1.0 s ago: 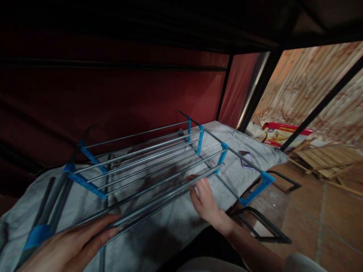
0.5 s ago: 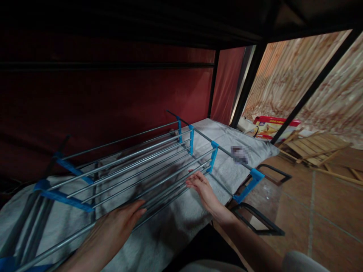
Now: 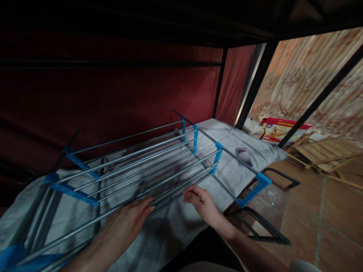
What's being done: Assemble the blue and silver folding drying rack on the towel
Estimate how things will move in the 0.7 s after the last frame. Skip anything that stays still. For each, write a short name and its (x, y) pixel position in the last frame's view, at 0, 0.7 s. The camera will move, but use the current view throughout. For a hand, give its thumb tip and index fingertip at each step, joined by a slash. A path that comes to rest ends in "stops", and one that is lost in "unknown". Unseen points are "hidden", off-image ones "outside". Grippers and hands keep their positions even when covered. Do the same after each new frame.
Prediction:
silver metal rod: (156, 201) (148, 214)
left hand: (150, 208)/(156, 203) (142, 223)/(151, 209)
right hand: (186, 194)/(183, 196) (177, 196)/(170, 195)

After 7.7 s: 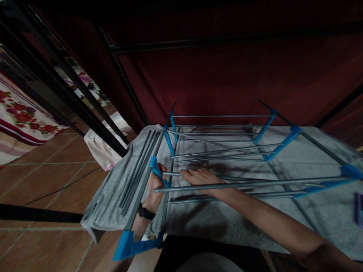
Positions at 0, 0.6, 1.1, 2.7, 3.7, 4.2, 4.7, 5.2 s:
silver metal rod: (247, 184) (247, 184) (247, 184) (220, 174) (244, 172) (245, 173) (245, 173) (244, 176)
right hand: (186, 179)/(183, 177) (187, 180)/(180, 177) (182, 179)/(180, 179) (167, 173)/(161, 172) (177, 169)/(170, 169) (183, 157)/(161, 176) (162, 177)/(156, 160) (161, 168)/(160, 165)

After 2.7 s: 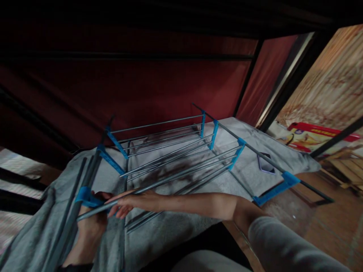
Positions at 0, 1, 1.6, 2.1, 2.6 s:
silver metal rod: (167, 180) (186, 170) (186, 170) (182, 171) (187, 173)
right hand: (110, 204)/(103, 207) (121, 194)/(115, 197) (128, 178)/(100, 213) (100, 213)/(87, 197) (102, 202)/(101, 199)

